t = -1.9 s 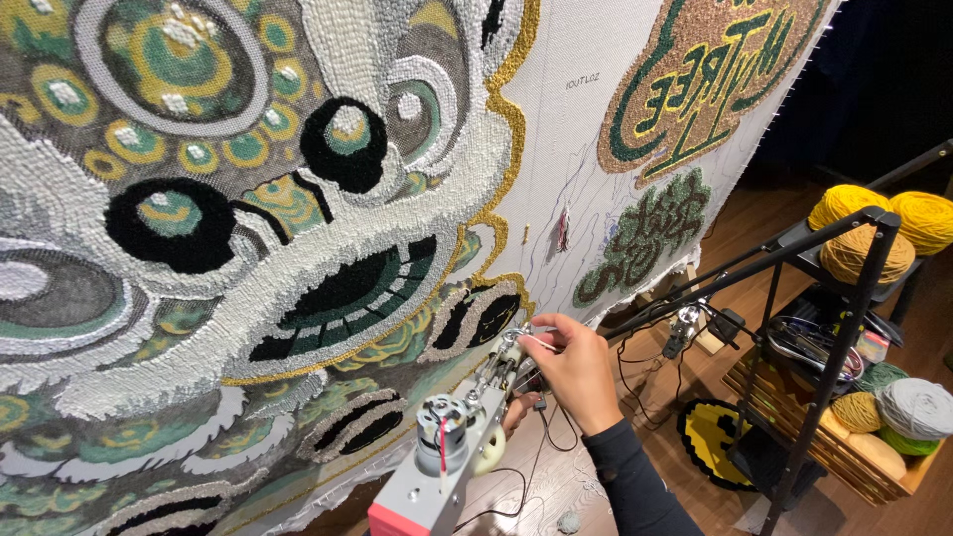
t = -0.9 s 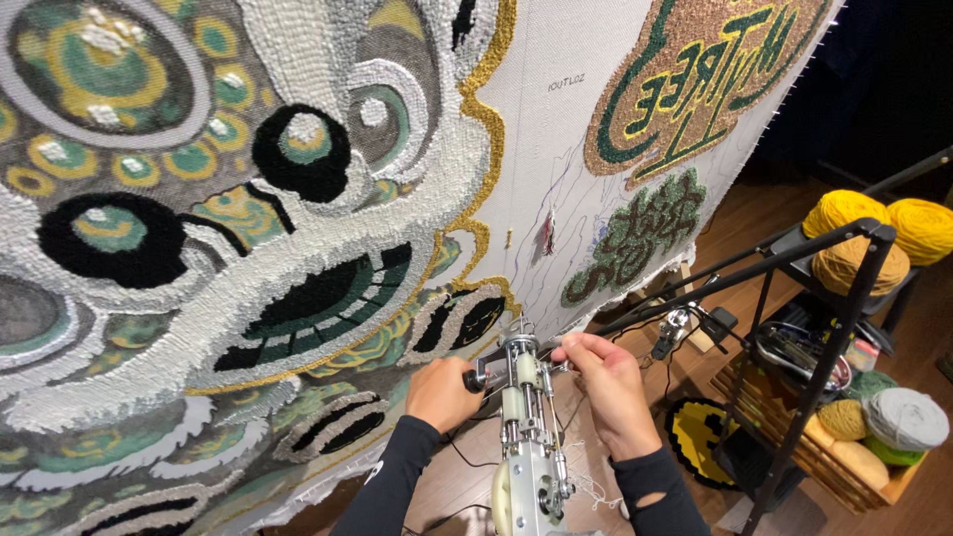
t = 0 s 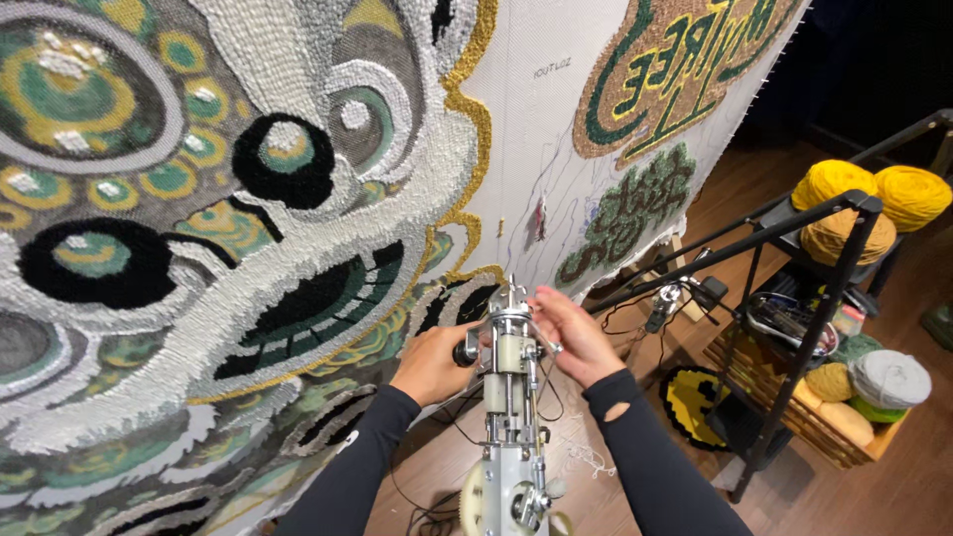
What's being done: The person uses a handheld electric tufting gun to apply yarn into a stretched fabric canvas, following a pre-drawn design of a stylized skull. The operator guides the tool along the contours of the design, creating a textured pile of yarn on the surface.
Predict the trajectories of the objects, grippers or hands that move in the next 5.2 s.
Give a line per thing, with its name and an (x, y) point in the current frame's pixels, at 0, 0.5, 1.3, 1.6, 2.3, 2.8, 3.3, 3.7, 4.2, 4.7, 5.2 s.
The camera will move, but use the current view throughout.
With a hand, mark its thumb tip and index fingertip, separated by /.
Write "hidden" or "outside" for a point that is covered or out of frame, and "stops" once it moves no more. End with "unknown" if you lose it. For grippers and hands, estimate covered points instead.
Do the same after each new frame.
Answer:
tufting gun with pink handle: (511, 417) (534, 411) (536, 388) (538, 396) (535, 393) (522, 385) (505, 393) stops
red wire yarn threader: (539, 220) (539, 220) (553, 191) (533, 299) (512, 282) (499, 282) hidden hidden hidden hidden hidden
white yarn strand: (542, 337) (551, 333) (552, 325) (553, 321) (547, 320) (535, 316) (525, 313) (527, 305) (527, 293) (526, 296) (514, 307)
left hand: (478, 356)/(487, 324) (498, 356)/(505, 334) (461, 358)/(483, 295) (461, 357)/(483, 296) (466, 357)/(482, 298) (468, 347)/(476, 301) (465, 350)/(458, 299) (461, 354)/(458, 300) (464, 354)/(459, 296) (465, 353)/(460, 309) (465, 351)/(457, 305)
right hand: (545, 293)/(538, 291) (531, 294)/(518, 298) (548, 161)/(551, 160) (538, 276)/(534, 279) (513, 283)/(497, 281) (510, 292)/(501, 288) (528, 317)/(512, 310) (527, 297)/(521, 292) (523, 279)/(516, 273) (518, 279)/(505, 273) (527, 282)/(511, 276)

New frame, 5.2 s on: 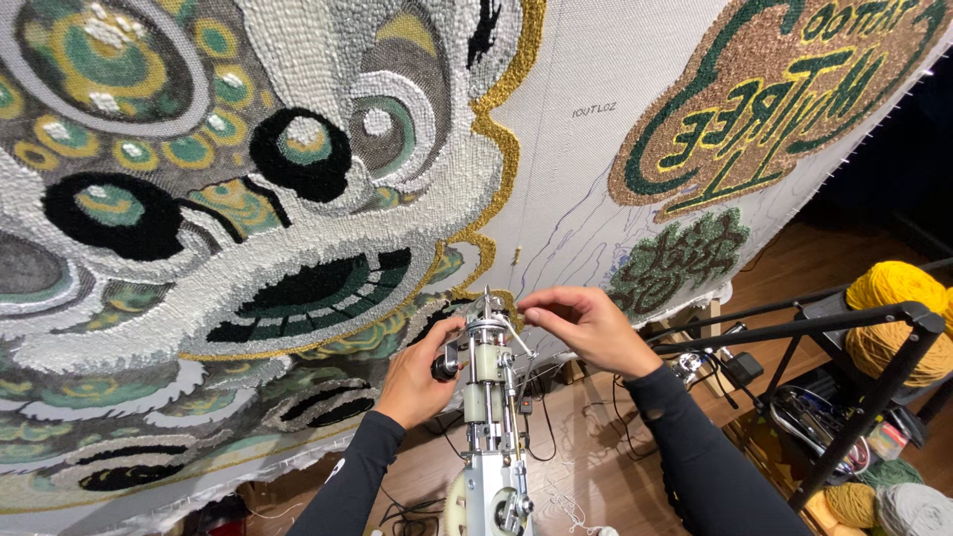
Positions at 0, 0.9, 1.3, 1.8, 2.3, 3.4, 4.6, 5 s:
red wire yarn threader: hidden (483, 305) (482, 304) (496, 309) hidden (479, 298) (472, 303) (462, 303)
right hand: (535, 314)/(521, 304) (504, 336)/(477, 302) (503, 335)/(478, 307) (496, 316)/(484, 304) (492, 310)/(480, 303) (497, 301)/(491, 299) (504, 319)/(501, 305) (505, 317)/(507, 303)

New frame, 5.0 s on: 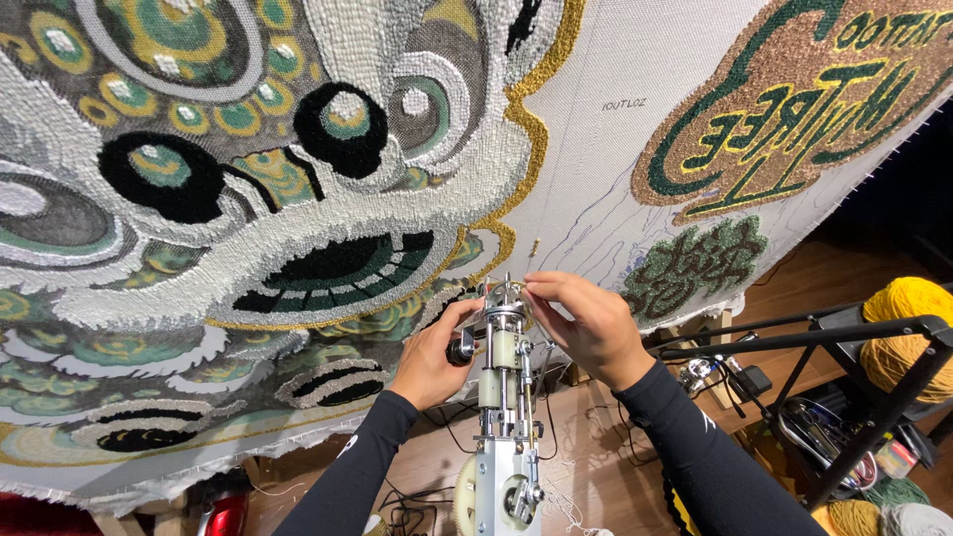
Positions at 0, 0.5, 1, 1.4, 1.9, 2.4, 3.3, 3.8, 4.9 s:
tufting gun with pink handle: (505, 415) (508, 415) (510, 414) (510, 414) (509, 412) (516, 413) (508, 409) (519, 406) (511, 394)
red wire yarn threader: (490, 287) (492, 289) (488, 281) (487, 287) (510, 282) (516, 275) (638, 330) (565, 369) (544, 342)
white yarn strand: (536, 331) (535, 331) (536, 330) (539, 327) (539, 323) (544, 321) (571, 298) (549, 309) (534, 299)
left hand: (474, 353)/(478, 302) (475, 355)/(481, 304) (475, 353)/(483, 304) (476, 354)/(481, 305) (481, 352)/(482, 306) (483, 351)/(489, 307) (479, 349)/(482, 294) (502, 337)/(503, 303) (493, 337)/(487, 326)
right hand: (532, 303)/(535, 290) (529, 305)/(532, 291) (535, 323)/(541, 307) (540, 302)/(548, 299) (531, 285)/(536, 285) (524, 277)/(509, 263) (628, 318)/(623, 314) (596, 305)/(590, 303) (521, 330)/(515, 329)

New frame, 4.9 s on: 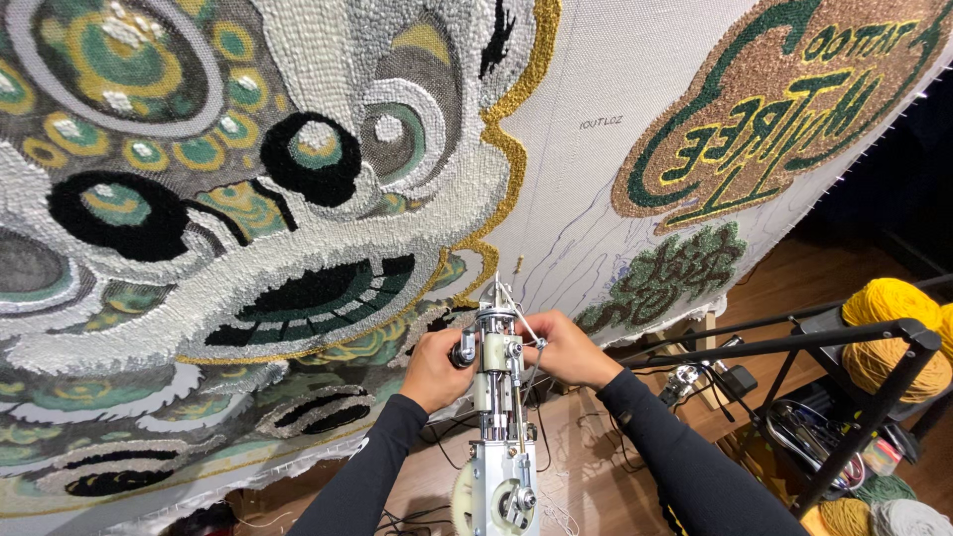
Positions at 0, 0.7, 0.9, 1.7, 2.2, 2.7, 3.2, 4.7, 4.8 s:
tufting gun with pink handle: (500, 417) (478, 415) (473, 414) (497, 402) (522, 391) (516, 390) (535, 402) stops
red wire yarn threader: (533, 362) (634, 263) (591, 267) (579, 270) stops
white yarn strand: (521, 317) (492, 314) (487, 312) (479, 289) (556, 286) (596, 297) (509, 288) (583, 360) (570, 340)
left hand: (480, 358)/(474, 346) (453, 355)/(448, 343) (447, 354)/(437, 341) (443, 324)/(432, 326) (434, 316)/(427, 326) (429, 316)/(420, 328) (447, 333)/(444, 329) (447, 338)/(438, 343) (443, 340)/(430, 349)
right hand: (509, 350)/(503, 348) (638, 225)/(642, 220) (622, 204)/(626, 201) (538, 270)/(522, 259) (628, 289)/(614, 295) (734, 319)/(727, 323) (591, 304)/(575, 283) (586, 337)/(576, 330) (603, 326)/(595, 322)

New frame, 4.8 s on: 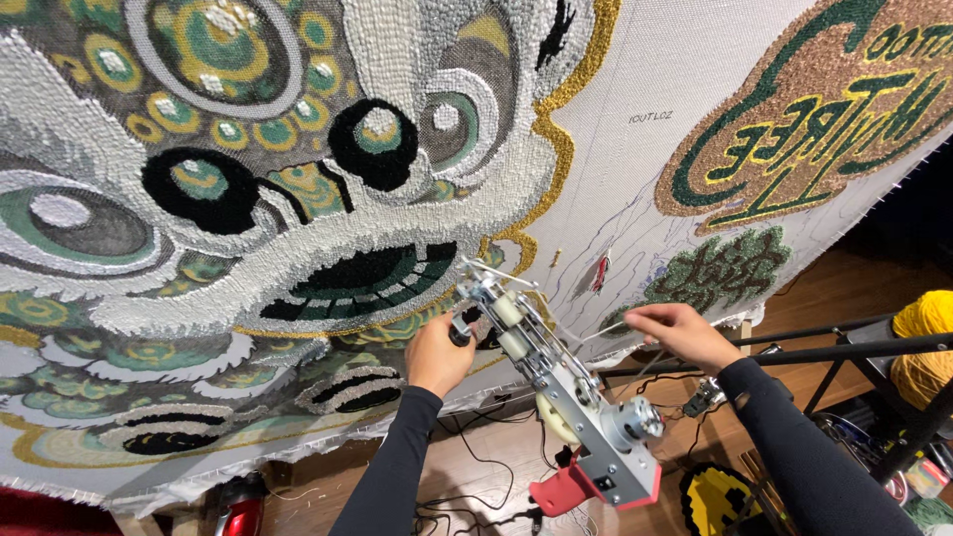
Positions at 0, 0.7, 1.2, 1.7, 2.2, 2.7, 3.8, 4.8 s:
tufting gun with pink handle: (563, 390) (519, 322) (489, 329) (490, 346) (488, 347) (513, 342) (477, 403) (463, 414)
white yarn strand: (599, 333) (471, 359) (441, 360) (424, 373) (465, 443) (459, 444) (448, 453) (439, 456)
left hand: (476, 327)/(463, 335) (431, 326)/(428, 323) (411, 317)/(405, 321) (405, 340)/(403, 337) (402, 351)/(403, 355) (416, 338)/(419, 341) (417, 383)/(414, 379) (410, 389)/(408, 381)
right hand: (632, 321)/(625, 317) (606, 377)/(598, 357) (591, 390)/(586, 358) (582, 383)/(590, 348) (654, 415)/(601, 428) (569, 394)/(556, 381) (488, 457)/(494, 460) (467, 470)/(474, 471)

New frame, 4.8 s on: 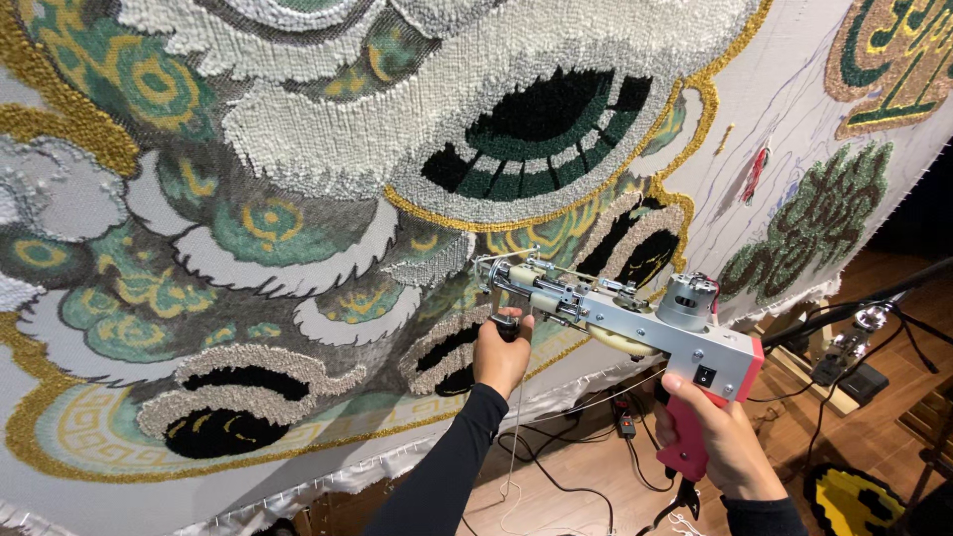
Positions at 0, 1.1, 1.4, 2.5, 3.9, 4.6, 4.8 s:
tufting gun with pink handle: (625, 325) (630, 324) (622, 320) (570, 328) (559, 314) (562, 309) (564, 304)
white yarn strand: (581, 406) (582, 401) (580, 401) (502, 365) (501, 353) (519, 225) (518, 220)
left hand: (530, 320)/(519, 318) (531, 325)/(518, 322) (525, 318)/(512, 318) (470, 296)/(457, 305) (475, 279)/(465, 290) (475, 272)/(461, 288) (476, 272)/(466, 280)
right hand: (669, 379)/(668, 390) (669, 382)/(654, 393) (656, 376)/(646, 387) (565, 389)/(562, 391) (554, 379)/(560, 390) (557, 375)/(561, 386) (561, 371)/(564, 378)

